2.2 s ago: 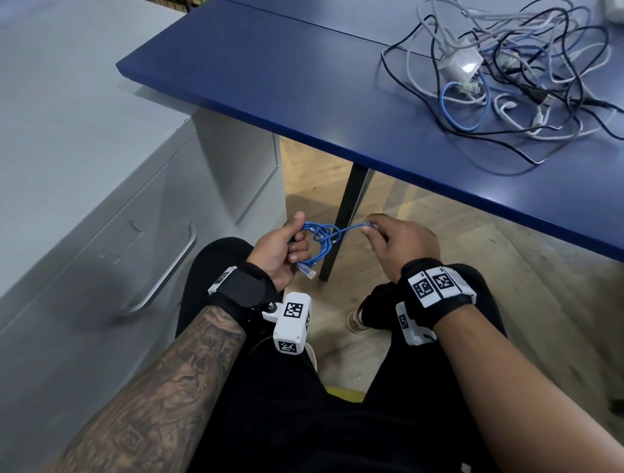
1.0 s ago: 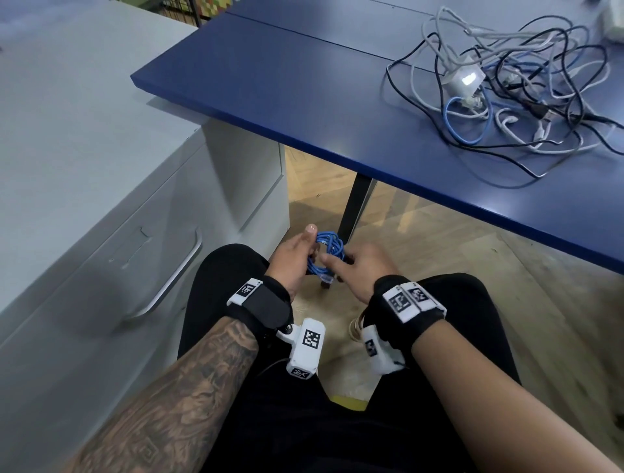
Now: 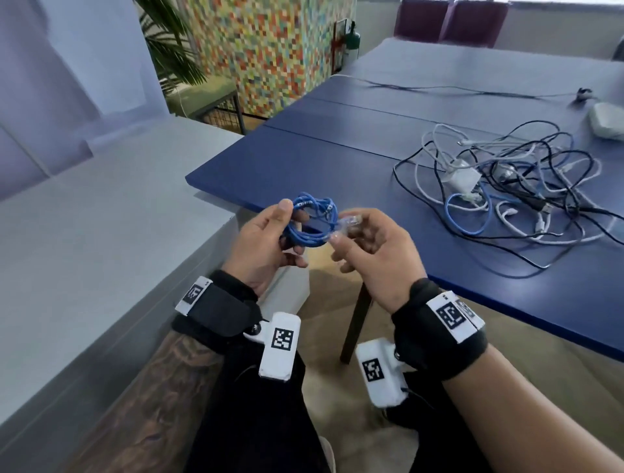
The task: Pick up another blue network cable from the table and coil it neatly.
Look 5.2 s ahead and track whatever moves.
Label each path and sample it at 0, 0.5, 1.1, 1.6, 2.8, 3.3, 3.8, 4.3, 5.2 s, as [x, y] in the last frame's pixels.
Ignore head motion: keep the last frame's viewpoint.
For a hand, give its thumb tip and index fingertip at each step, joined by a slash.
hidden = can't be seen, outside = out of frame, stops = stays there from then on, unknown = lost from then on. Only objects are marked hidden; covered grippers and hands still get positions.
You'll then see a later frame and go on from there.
blue network cable: [312, 220] [310, 186] stops
blue network cable: [470, 213] [470, 213] [470, 213] [604, 68] outside outside [619, 21] outside [595, 96]
left hand: [289, 201]/[305, 217] [285, 177]/[273, 166] [430, 178]/[431, 180] [522, 169]/[522, 129] [528, 125]/[544, 120] [511, 94]/[524, 85] [589, 16]/outside [548, 139]/[538, 148] [527, 68]/[540, 67]
right hand: [334, 239]/[339, 222] [325, 198]/[332, 185] [437, 197]/[441, 192] [619, 84]/outside outside outside [594, 68]/[583, 92] outside outside

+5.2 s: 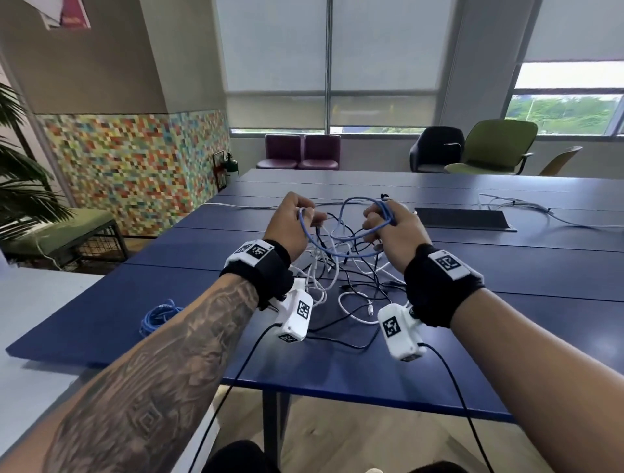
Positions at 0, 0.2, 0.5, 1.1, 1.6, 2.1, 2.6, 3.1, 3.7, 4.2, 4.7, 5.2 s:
blue network cable: [343, 226] [338, 234] [327, 239] [300, 262] [247, 351] [268, 404] outside [184, 465] outside outside outside outside
left hand: [307, 209]/[313, 209] [320, 213]/[323, 214] [309, 206]/[313, 203] [267, 210]/[276, 220] [246, 340]/[248, 360] [164, 446]/[167, 456] outside outside [128, 465]/[127, 460] outside [160, 471]/[177, 460] outside/[137, 466]
right hand: [375, 216]/[366, 217] [371, 224]/[356, 200] [352, 238]/[345, 231] [407, 174]/[390, 197] [255, 347]/[251, 388] [180, 454]/outside outside [210, 453]/[199, 460] outside outside [217, 462]/[210, 472] outside

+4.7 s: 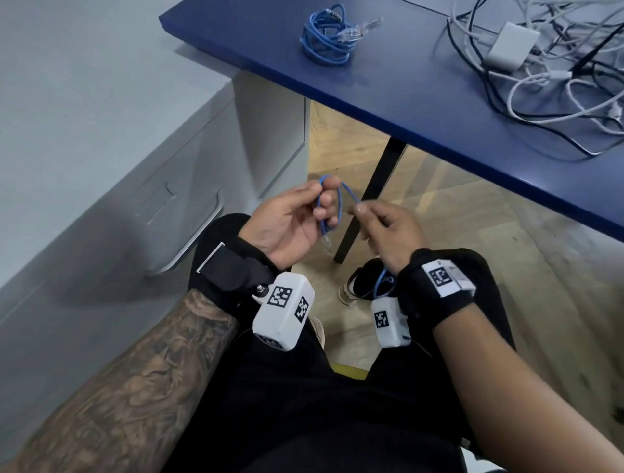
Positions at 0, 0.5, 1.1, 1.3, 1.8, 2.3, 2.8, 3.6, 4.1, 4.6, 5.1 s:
blue network cable: [334, 200] [293, 213] [323, 224] [298, 201] [293, 215] [335, 228] [294, 217] [332, 224] [311, 204] [329, 216] [330, 213]
left hand: [321, 188]/[338, 184] [282, 185]/[290, 179] [322, 206]/[319, 220] [281, 189]/[278, 197] [286, 191]/[297, 189] [335, 212]/[350, 232] [290, 195]/[300, 193] [321, 199]/[335, 215] [288, 183]/[295, 200] [309, 192]/[313, 209] [310, 191]/[315, 206]
right hand: [358, 205]/[349, 211] [313, 257]/[316, 266] [354, 204]/[356, 208] [367, 206]/[366, 212] [310, 265]/[302, 263] [350, 207]/[352, 210] [309, 263]/[303, 264] [345, 214]/[341, 231] [357, 226]/[368, 242] [374, 212]/[366, 205] [345, 219]/[338, 211]

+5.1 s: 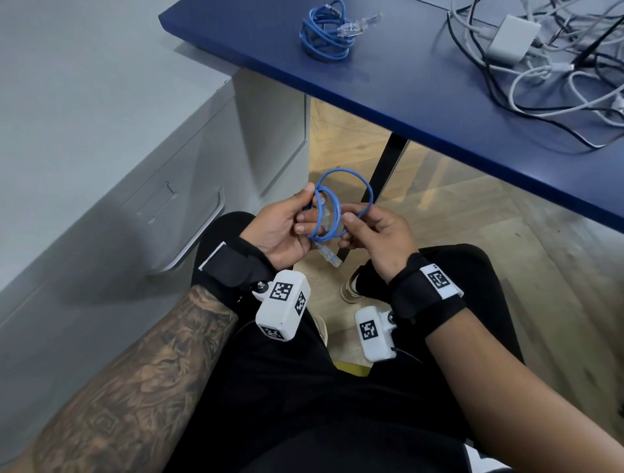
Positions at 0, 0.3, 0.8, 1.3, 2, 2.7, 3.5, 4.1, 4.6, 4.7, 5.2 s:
blue network cable: [331, 210] [332, 210] [338, 216] [344, 221] [347, 221] [348, 225] [331, 222] [335, 218] [335, 219] [335, 220] [337, 213]
left hand: [311, 188]/[316, 203] [314, 188]/[319, 210] [320, 196]/[328, 213] [345, 212]/[341, 224] [340, 203]/[344, 219] [342, 202]/[345, 214] [319, 202]/[324, 216] [318, 199]/[324, 212] [320, 200]/[325, 213] [323, 201]/[327, 215] [326, 196]/[333, 207]
right hand: [346, 216]/[339, 208] [363, 202]/[356, 196] [348, 207]/[347, 195] [356, 195]/[347, 200] [390, 181]/[376, 180] [368, 198]/[356, 208] [420, 193]/[411, 193] [348, 235]/[343, 214] [348, 219]/[341, 216] [350, 220]/[343, 217] [323, 227]/[338, 202]

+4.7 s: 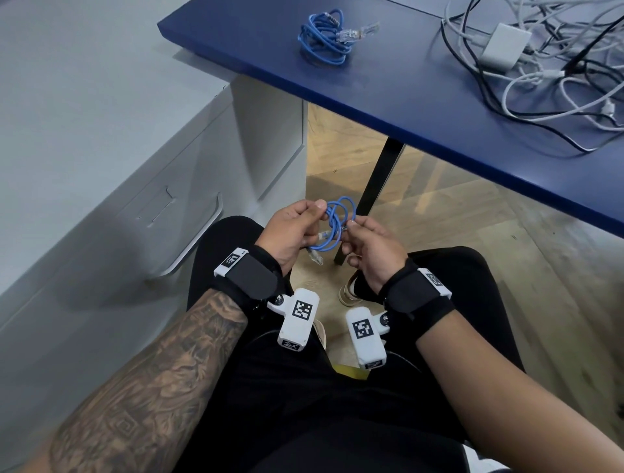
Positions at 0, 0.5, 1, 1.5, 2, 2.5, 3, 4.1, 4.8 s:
left hand: [321, 205]/[325, 218] [324, 200]/[331, 211] [330, 204]/[331, 210] [338, 214]/[328, 205] [345, 228]/[344, 217] [342, 223]/[333, 219] [342, 214]/[334, 223] [338, 205]/[330, 215] [329, 204]/[336, 212]
right hand: [347, 224]/[340, 221] [321, 230]/[336, 206] [346, 213]/[360, 210] [360, 204]/[352, 203] [354, 211]/[361, 215] [346, 209]/[350, 203] [349, 203]/[347, 201] [346, 210]/[358, 200] [388, 184]/[379, 184]

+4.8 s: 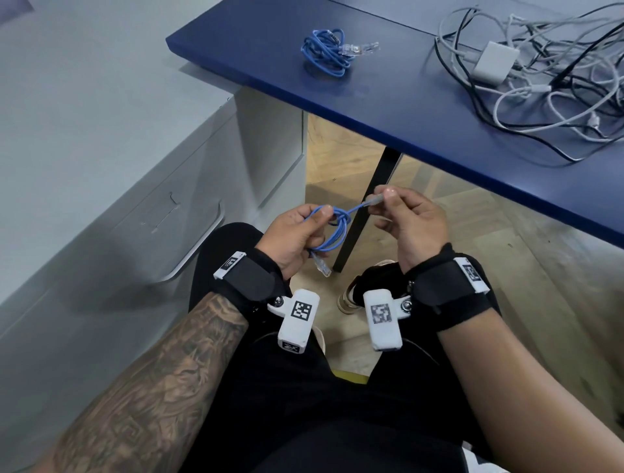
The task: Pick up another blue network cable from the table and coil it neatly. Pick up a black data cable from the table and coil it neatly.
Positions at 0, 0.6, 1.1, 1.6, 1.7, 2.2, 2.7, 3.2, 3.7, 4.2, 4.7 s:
blue network cable: [331, 227] [346, 149] [413, 51] [403, 64] [405, 64] [404, 59] [471, 20] stops
black data cable: [557, 83] [557, 83] [557, 83] [557, 83] [557, 83] [557, 83] [557, 83] [568, 86] [606, 26] [604, 15] [620, 32]
left hand: [329, 210]/[336, 218] [324, 136]/[335, 146] [378, 95]/[369, 66] [373, 110]/[372, 99] [378, 105]/[367, 101] [376, 100]/[373, 78] [445, 58]/[443, 40] outside/[618, 16] outside outside outside
right hand: [386, 191]/[377, 191] [348, 169]/[347, 164] [414, 70]/[429, 67] [395, 80]/[410, 80] [392, 83]/[408, 81] [398, 111]/[398, 74] [450, 77]/[454, 60] outside outside outside outside

